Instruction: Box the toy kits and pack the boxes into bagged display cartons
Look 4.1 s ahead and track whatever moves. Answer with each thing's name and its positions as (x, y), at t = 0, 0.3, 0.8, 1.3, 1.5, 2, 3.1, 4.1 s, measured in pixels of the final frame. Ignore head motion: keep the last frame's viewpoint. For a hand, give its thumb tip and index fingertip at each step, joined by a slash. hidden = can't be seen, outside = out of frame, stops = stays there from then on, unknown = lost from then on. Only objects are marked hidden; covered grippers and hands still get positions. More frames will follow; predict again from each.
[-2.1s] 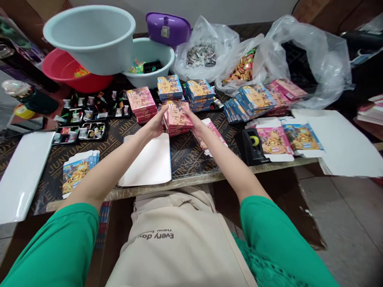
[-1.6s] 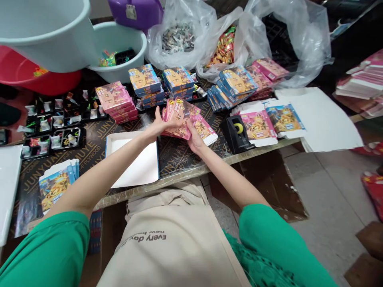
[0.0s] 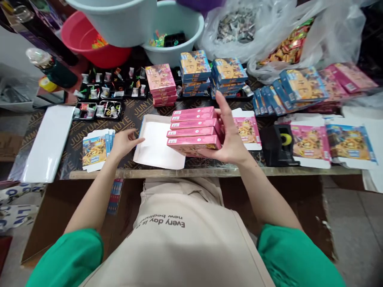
stack of pink toy boxes: (193, 132) (187, 149) (190, 152) (196, 153) stops
stack of pink toy boxes: (161, 84) (161, 84) (161, 84) (164, 82) (163, 85) (151, 108) (178, 94) (186, 126)
white and blue display carton: (160, 143) (199, 140) (206, 142) (206, 142) (206, 142) (206, 142) (206, 142) (205, 147)
left hand: (147, 136)/(141, 127) (179, 140)/(180, 137) (155, 107)/(156, 107) (158, 76)/(158, 91) (158, 81)/(161, 91) (149, 117)/(147, 84) (173, 124)/(165, 77) (183, 118)/(181, 124)
right hand: (199, 135)/(210, 95) (190, 159)/(177, 127) (184, 175)/(178, 134) (178, 74)/(172, 88) (176, 77)/(168, 93) (170, 77)/(167, 77) (177, 117)/(177, 47) (177, 142)/(174, 111)

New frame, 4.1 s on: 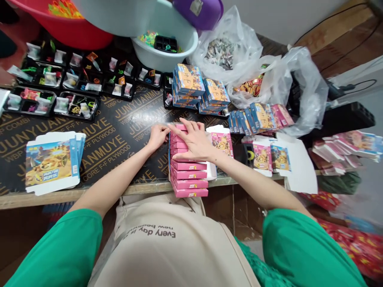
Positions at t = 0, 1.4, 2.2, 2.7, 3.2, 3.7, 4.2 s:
stack of pink toy boxes: (183, 143) (162, 135) stops
stack of blue toy boxes: (188, 85) (188, 85) (218, 92) (218, 158) (214, 156) (216, 158) (200, 163)
white and blue display carton: (194, 162) (171, 160) stops
left hand: (172, 128)/(170, 135) (195, 79)/(186, 90) (225, 99)/(218, 81) (206, 171)/(234, 150) (204, 168)/(229, 140) (207, 165)/(232, 133) (179, 202)/(199, 143)
right hand: (172, 159)/(168, 124) (206, 90)/(199, 88) (256, 120)/(232, 101) (262, 164)/(246, 142) (254, 153)/(227, 136) (258, 163)/(233, 136) (202, 186)/(227, 142)

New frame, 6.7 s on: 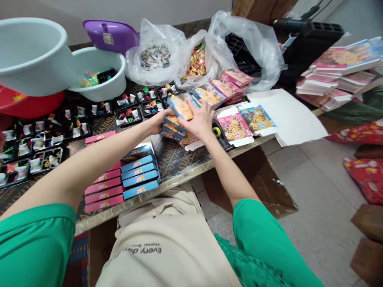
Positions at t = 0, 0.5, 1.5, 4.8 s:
stack of blue toy boxes: (179, 118) (183, 124) (190, 148) (148, 138)
white and blue display carton: (123, 171) (123, 171) (123, 171) (136, 160)
left hand: (179, 111)/(180, 119) (179, 126)/(182, 109) (176, 156)/(194, 130) (94, 134)/(112, 139)
right hand: (179, 113)/(193, 95) (220, 114)/(209, 101) (213, 142)/(200, 129) (127, 163)/(122, 139)

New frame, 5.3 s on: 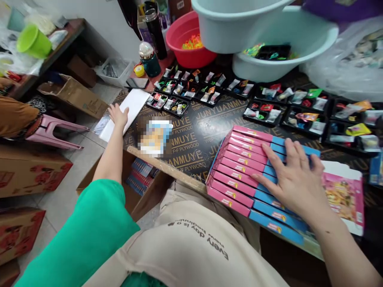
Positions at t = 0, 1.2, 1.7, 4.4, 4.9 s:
clear plastic bag: (120, 116) (249, 63) (328, 156) (267, 118) (267, 136)
right hand: (256, 169)/(264, 143) (297, 140)/(243, 122) (376, 152)/(295, 140) (345, 131)/(321, 140) unknown

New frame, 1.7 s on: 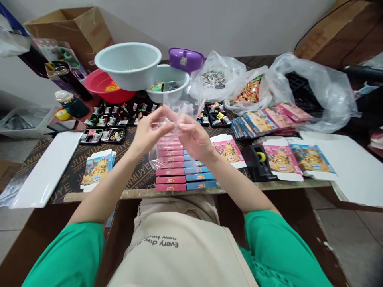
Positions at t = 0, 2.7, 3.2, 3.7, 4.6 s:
clear plastic bag: (172, 128) (170, 122) (177, 132) (184, 141) (184, 166)
left hand: (169, 119)/(168, 111) (149, 124)/(149, 130) unknown
right hand: (177, 120)/(162, 126) (199, 117)/(199, 125) unknown

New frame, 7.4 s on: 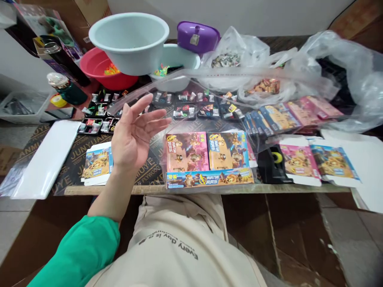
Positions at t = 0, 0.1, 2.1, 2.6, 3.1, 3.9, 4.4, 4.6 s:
stack of pink toy boxes: (187, 153) (187, 153) (187, 153) (187, 153) (187, 153) (187, 153) (188, 141) (194, 139)
white and blue display carton: (209, 177) (209, 177) (209, 177) (209, 177) (209, 177) (204, 185) (205, 172) (210, 170)
clear plastic bag: (209, 128) (209, 128) (209, 128) (209, 128) (209, 128) (191, 145) (207, 149) (212, 150)

